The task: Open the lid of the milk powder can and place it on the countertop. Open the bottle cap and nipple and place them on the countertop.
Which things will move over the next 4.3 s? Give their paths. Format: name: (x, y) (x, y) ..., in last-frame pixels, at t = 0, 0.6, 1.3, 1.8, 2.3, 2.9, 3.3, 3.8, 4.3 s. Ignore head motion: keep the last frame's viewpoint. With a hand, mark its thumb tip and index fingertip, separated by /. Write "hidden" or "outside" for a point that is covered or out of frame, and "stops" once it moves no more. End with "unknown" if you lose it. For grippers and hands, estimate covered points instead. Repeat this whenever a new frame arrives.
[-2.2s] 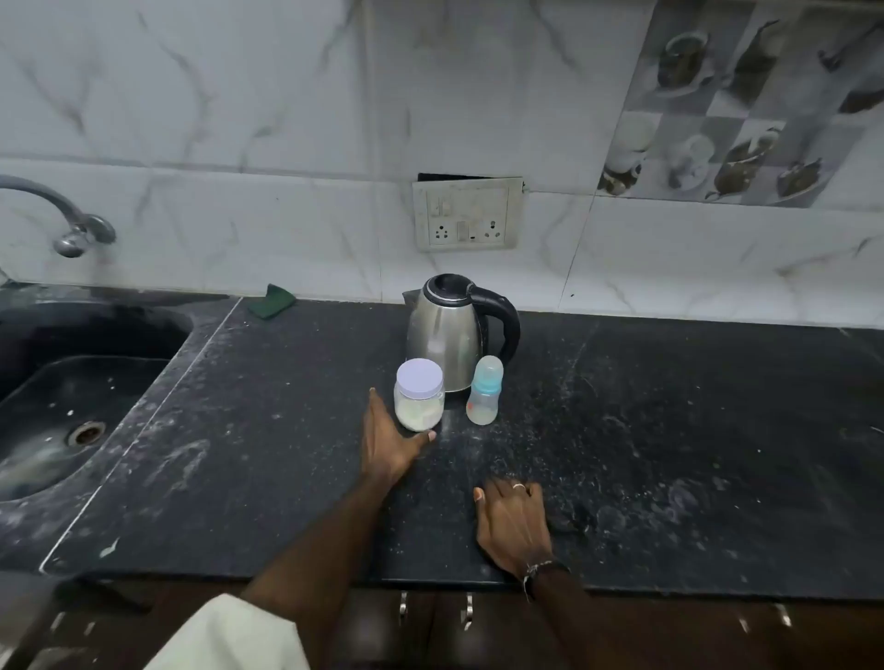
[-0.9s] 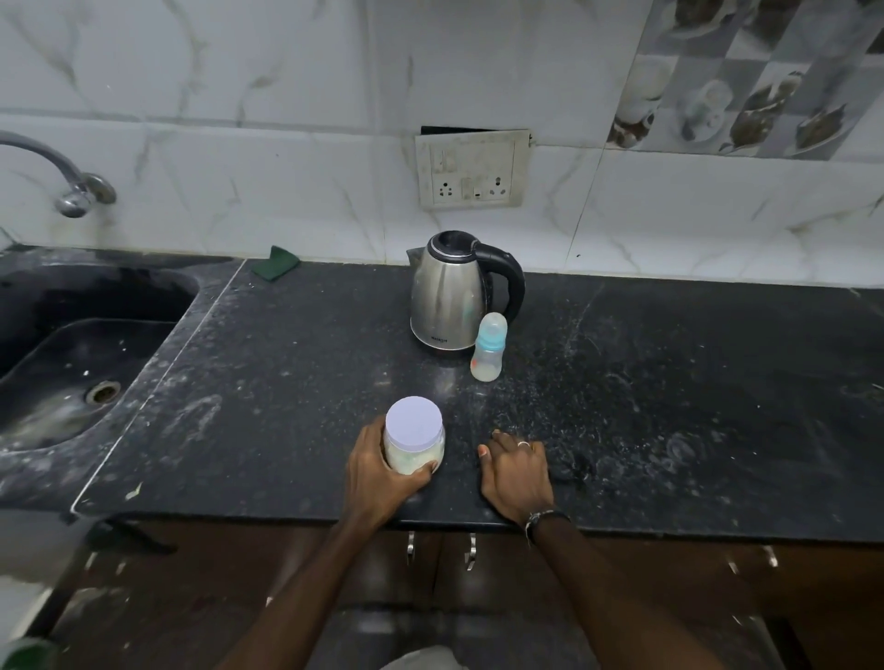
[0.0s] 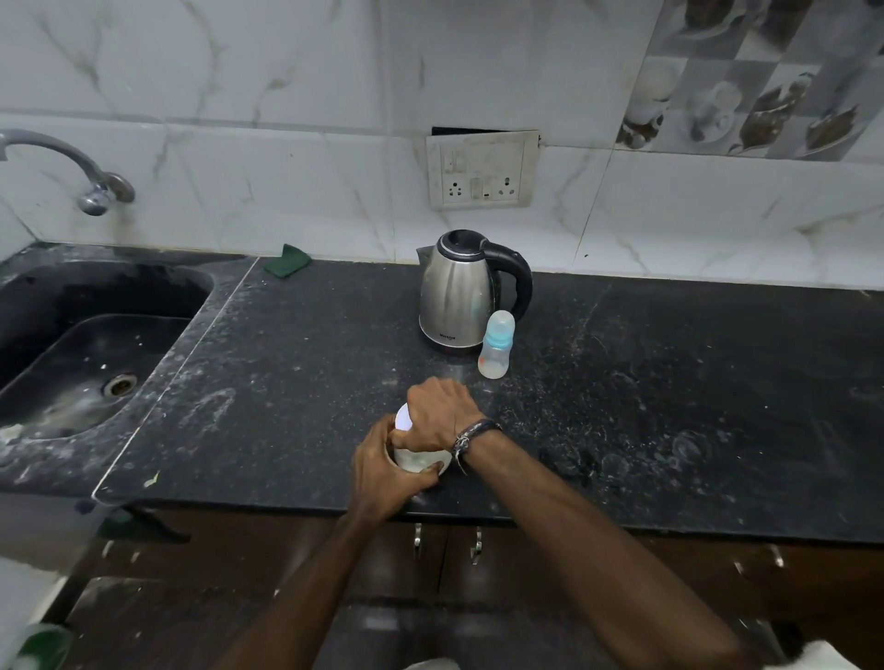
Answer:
lavender jar lid: (410, 417) (415, 424) (426, 417) (435, 410) (477, 465) stops
right hand: (391, 429)/(420, 409) (409, 442)/(405, 412) (383, 423)/(421, 420) (441, 433)/(421, 398) (473, 493)/(490, 451) (473, 506)/(482, 454) (463, 408)/(495, 392) (498, 347)/(517, 304) (500, 346)/(502, 324)

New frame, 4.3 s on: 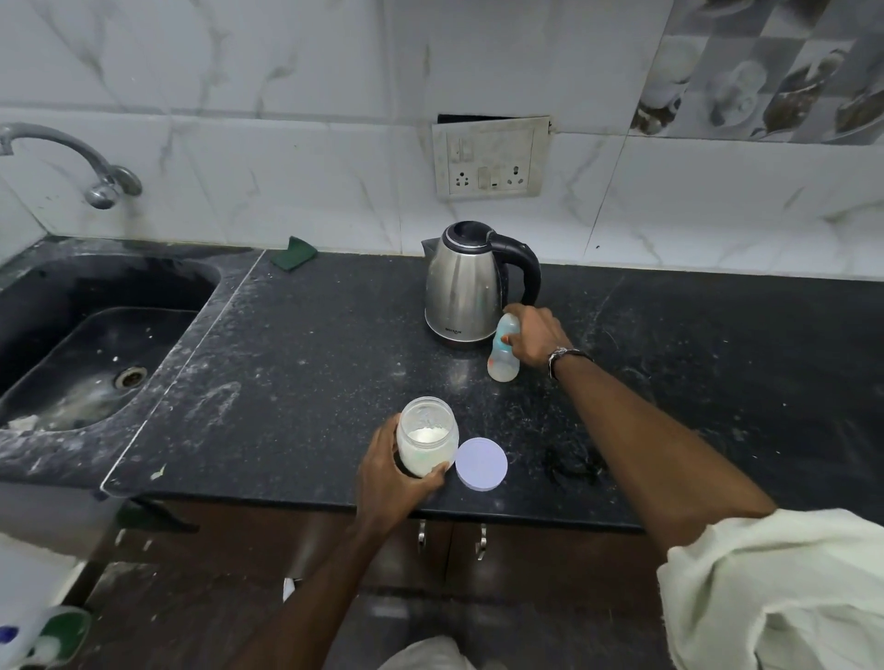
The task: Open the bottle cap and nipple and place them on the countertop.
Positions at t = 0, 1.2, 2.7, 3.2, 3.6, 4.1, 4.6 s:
clear baby bottle: (504, 361) (535, 449) stops
translucent bottle cap: (508, 326) (542, 415) (622, 436) (627, 440) stops
bottle nipple with blue ring: (504, 340) (535, 431) (540, 427) (539, 426) (539, 429) (538, 433) (536, 438)
left hand: (449, 468)/(411, 415) (552, 463)/(539, 424) (546, 461)/(528, 420) (546, 461)/(526, 418) (548, 458)/(533, 433) (546, 460)/(529, 442) (549, 460)/(528, 434)
right hand: (505, 340)/(507, 317) (536, 434)/(545, 406) (614, 458)/(632, 426) (561, 416)/(589, 379) (514, 409)/(539, 402) (523, 415)/(539, 409) (513, 409)/(544, 403)

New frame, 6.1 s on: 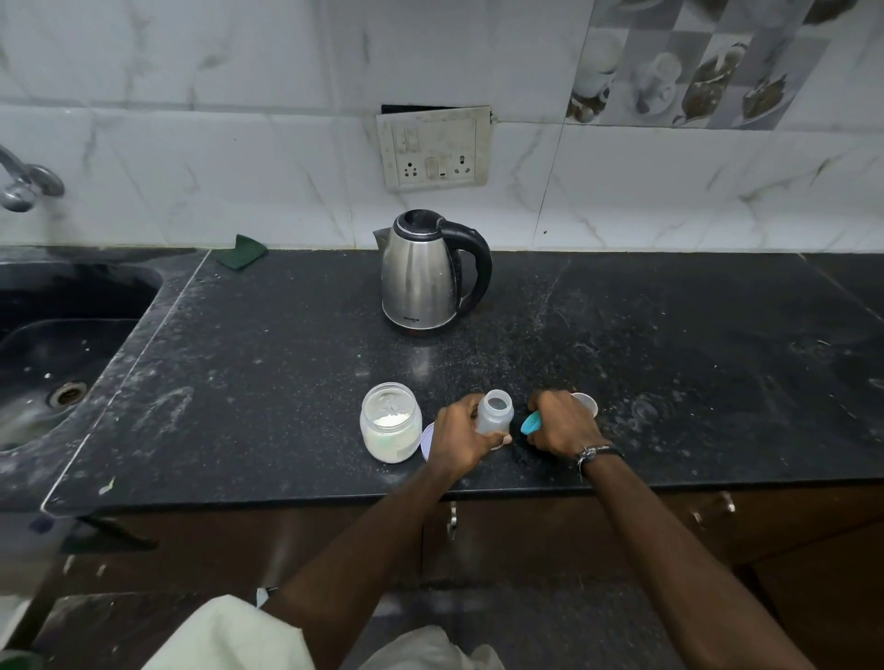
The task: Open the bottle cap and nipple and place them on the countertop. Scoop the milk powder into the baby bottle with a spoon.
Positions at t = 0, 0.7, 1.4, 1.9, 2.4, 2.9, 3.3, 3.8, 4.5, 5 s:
pale green measuring spoon: hidden hidden hidden hidden hidden (395, 411) (394, 413) (397, 413) (482, 363) (520, 389)
left hand: (510, 444)/(488, 407) (440, 426)/(329, 372) (428, 456)/(364, 397) (419, 447)/(374, 398) (417, 448)/(374, 399) (419, 447)/(376, 401) (419, 448)/(376, 401) (421, 448)/(379, 405) (470, 424)/(391, 362) (516, 436)/(466, 366)
right hand: (532, 435)/(536, 410) (469, 341)/(474, 328) (409, 414)/(406, 418) (395, 402)/(389, 393) (399, 409)/(388, 404) (409, 398)/(397, 403) (404, 401)/(393, 402) (408, 402)/(401, 403) (516, 353)/(514, 351) (555, 381)/(552, 381)

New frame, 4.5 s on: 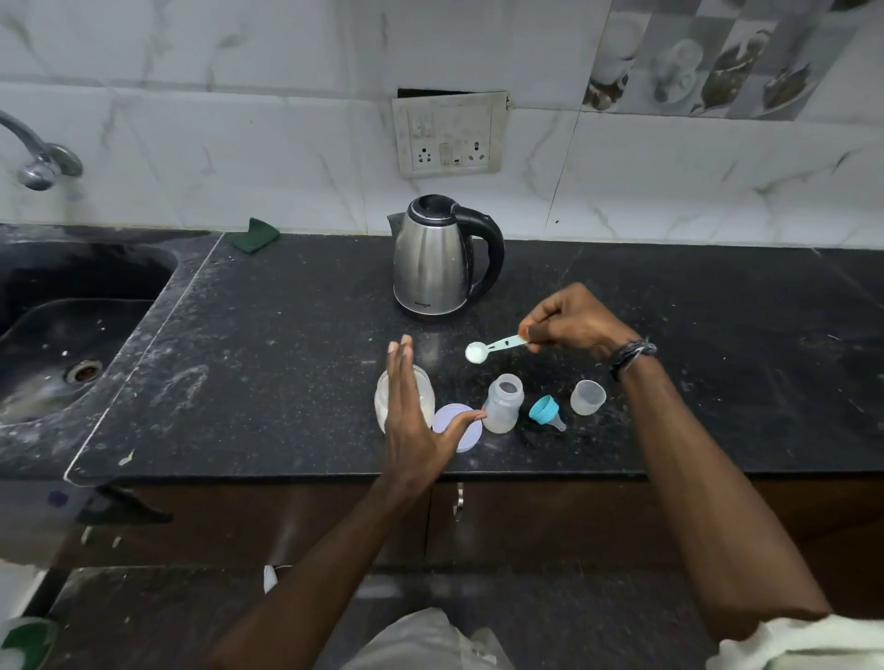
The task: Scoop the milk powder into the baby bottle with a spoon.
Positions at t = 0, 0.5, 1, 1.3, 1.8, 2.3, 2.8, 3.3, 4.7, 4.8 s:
pale green measuring spoon: (493, 347) (529, 374) (517, 380) hidden hidden hidden hidden hidden (438, 365) (424, 375)
left hand: (481, 405)/(405, 342) (524, 420)/(477, 350) (524, 417)/(503, 383) (524, 419)/(501, 387) (523, 416)/(499, 385) (524, 416)/(501, 385) (524, 416)/(501, 384) (524, 416)/(500, 386) (509, 418)/(490, 381) (507, 416)/(491, 388)
right hand: (528, 337)/(526, 335) (565, 366)/(562, 366) (542, 364)/(535, 363) (522, 376)/(511, 374) (510, 382)/(506, 372) (506, 384)/(504, 373) (503, 374)/(506, 364) (504, 383)/(508, 366) (462, 345)/(453, 344) (449, 350)/(439, 353)

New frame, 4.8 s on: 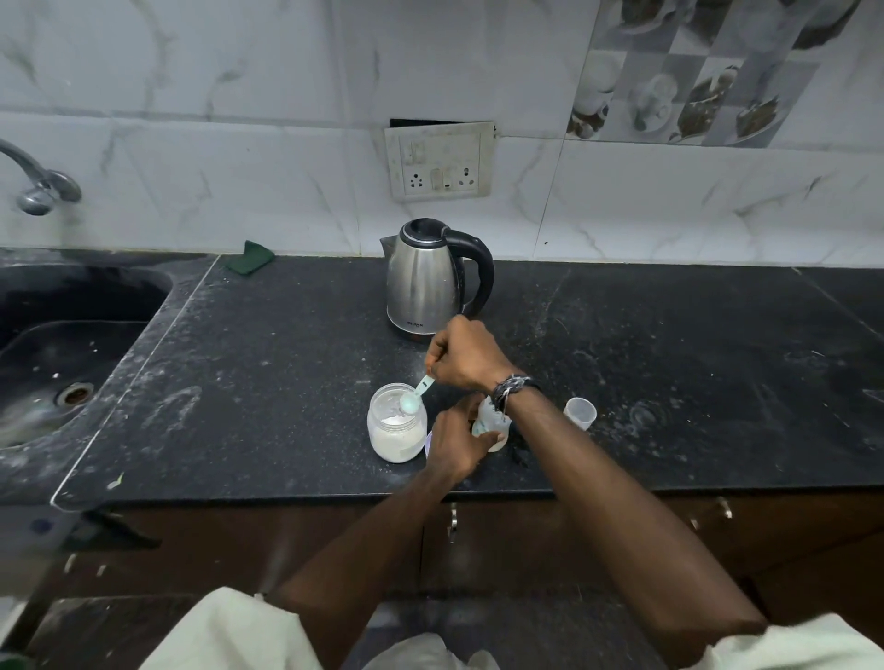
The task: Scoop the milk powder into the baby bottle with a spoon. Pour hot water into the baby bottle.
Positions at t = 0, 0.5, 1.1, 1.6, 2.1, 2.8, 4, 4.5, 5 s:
pale green measuring spoon: (417, 394) (410, 416) (410, 416) (410, 416) (410, 416) (410, 416) hidden hidden hidden
steel electric kettle: (425, 278) (425, 278) (425, 278) (426, 274) (429, 279) (524, 323) (558, 352) (562, 346) (562, 343)
left hand: (499, 434)/(483, 406) (495, 438)/(478, 411) (515, 443)/(478, 392) (512, 434)/(492, 402) (511, 431)/(490, 401) (515, 441)/(496, 410) stops
right hand: (441, 369)/(431, 372) (412, 374)/(413, 380) (490, 256)/(485, 268) (459, 220)/(466, 243) (470, 233)/(476, 254) (576, 257)/(590, 281) (579, 282)/(593, 295) (573, 281)/(592, 289) (559, 282)/(576, 286)

